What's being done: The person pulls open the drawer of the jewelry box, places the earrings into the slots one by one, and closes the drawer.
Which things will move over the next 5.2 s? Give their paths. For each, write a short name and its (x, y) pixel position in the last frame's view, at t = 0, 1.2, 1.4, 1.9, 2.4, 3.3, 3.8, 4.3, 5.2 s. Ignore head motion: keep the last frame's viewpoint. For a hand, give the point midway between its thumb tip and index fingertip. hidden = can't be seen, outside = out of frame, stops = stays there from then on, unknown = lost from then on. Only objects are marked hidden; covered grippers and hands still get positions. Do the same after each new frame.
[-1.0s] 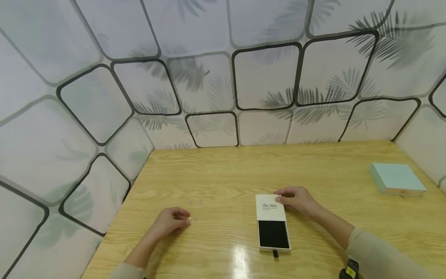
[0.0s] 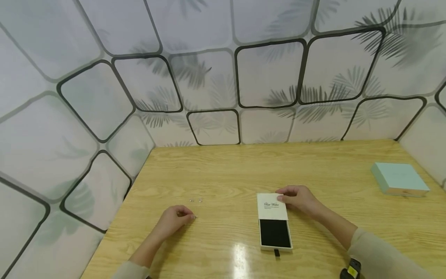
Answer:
small silver stud earring: hidden hidden hidden (187, 215) (193, 215) (205, 215) (219, 212) (229, 212) (253, 219)
left hand: (194, 216) (187, 213) (188, 215) (191, 216) (192, 213) (208, 216) (223, 214) (231, 214) (256, 221)

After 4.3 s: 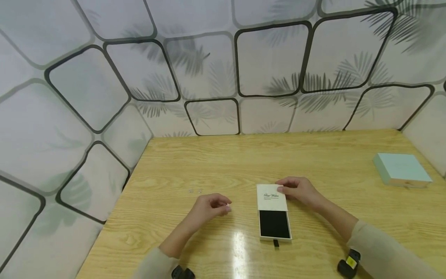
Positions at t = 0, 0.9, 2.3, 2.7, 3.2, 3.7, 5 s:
small silver stud earring: (228, 205) (253, 211) (281, 219) (280, 220) (279, 220) (277, 221) hidden
left hand: (231, 206) (255, 214) (284, 223) (282, 223) (282, 223) (279, 222) (278, 218)

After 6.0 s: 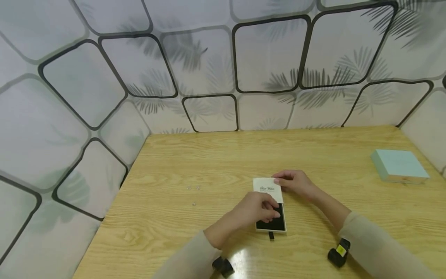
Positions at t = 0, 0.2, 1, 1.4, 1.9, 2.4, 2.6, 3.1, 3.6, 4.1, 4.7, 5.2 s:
small silver stud earring: (194, 204) (194, 204) hidden hidden hidden hidden hidden hidden hidden hidden (215, 206) (223, 205)
left hand: (278, 212) (275, 205) (237, 193) (221, 189) (203, 189) (196, 197) (195, 203) (196, 207) (197, 205) (197, 208) (217, 207) (224, 214)

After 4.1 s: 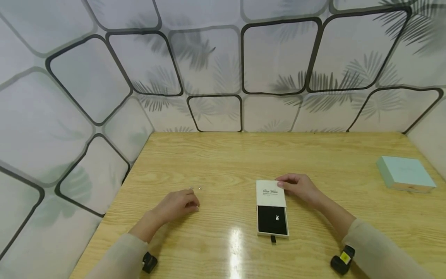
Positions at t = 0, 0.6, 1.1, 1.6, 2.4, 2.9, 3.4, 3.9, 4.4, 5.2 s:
small silver stud earring: hidden (218, 207) (227, 206) (234, 205) hidden hidden hidden (234, 201) (235, 200) (251, 217)
left hand: (199, 208) (220, 208) (226, 215) (231, 207) (239, 201) (238, 203) (237, 203) (240, 201) (239, 202) (249, 213)

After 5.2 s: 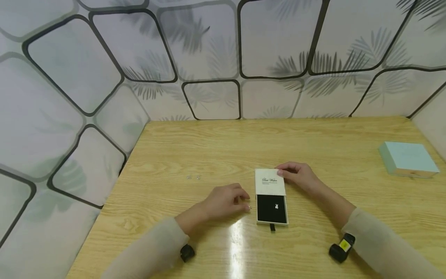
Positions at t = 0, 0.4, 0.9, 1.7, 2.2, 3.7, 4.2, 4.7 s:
small silver stud earring: (249, 208) (246, 204) (241, 200) hidden hidden (253, 199) (263, 200) (267, 202)
left hand: (248, 204) (249, 204) (241, 194) (241, 198) (242, 198) (255, 201) (262, 202) (267, 204)

